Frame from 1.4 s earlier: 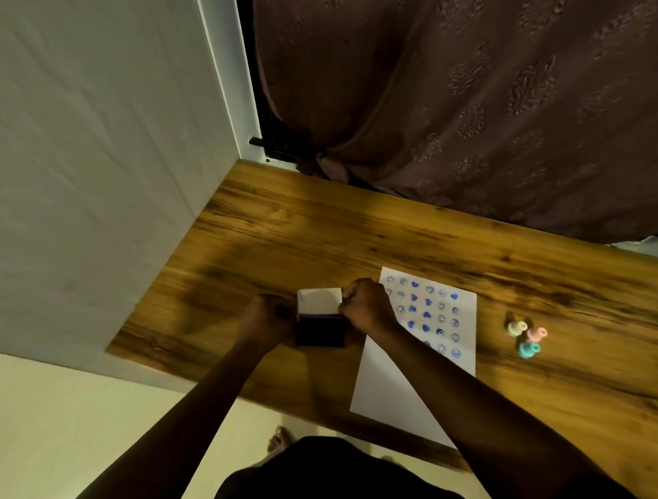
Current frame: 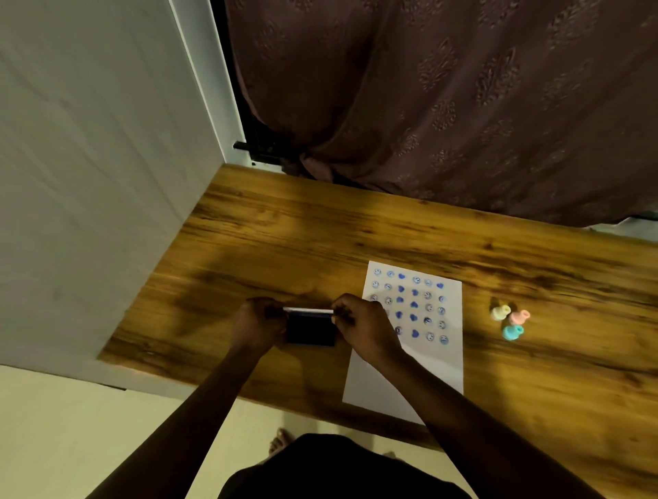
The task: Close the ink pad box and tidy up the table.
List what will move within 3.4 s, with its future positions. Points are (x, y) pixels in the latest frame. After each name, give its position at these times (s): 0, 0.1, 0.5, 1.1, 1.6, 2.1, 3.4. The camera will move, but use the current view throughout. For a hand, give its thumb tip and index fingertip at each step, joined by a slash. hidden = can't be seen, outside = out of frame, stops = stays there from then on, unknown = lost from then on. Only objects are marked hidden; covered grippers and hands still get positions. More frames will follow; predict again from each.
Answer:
ink pad box with white lid: (309, 325) (310, 328) (310, 329) (312, 332) (311, 335) (329, 321) (521, 366)
left hand: (284, 323)/(289, 319) (283, 323)/(290, 311) (292, 322)/(294, 318) (292, 337)/(291, 326) (291, 337)/(287, 329) (309, 324)/(304, 316) (503, 361)/(495, 349)
right hand: (333, 314)/(332, 308) (334, 320)/(331, 314) (336, 328)/(331, 318) (334, 330)/(333, 316) (332, 332)/(336, 322) (354, 322)/(356, 312) (549, 374)/(549, 373)

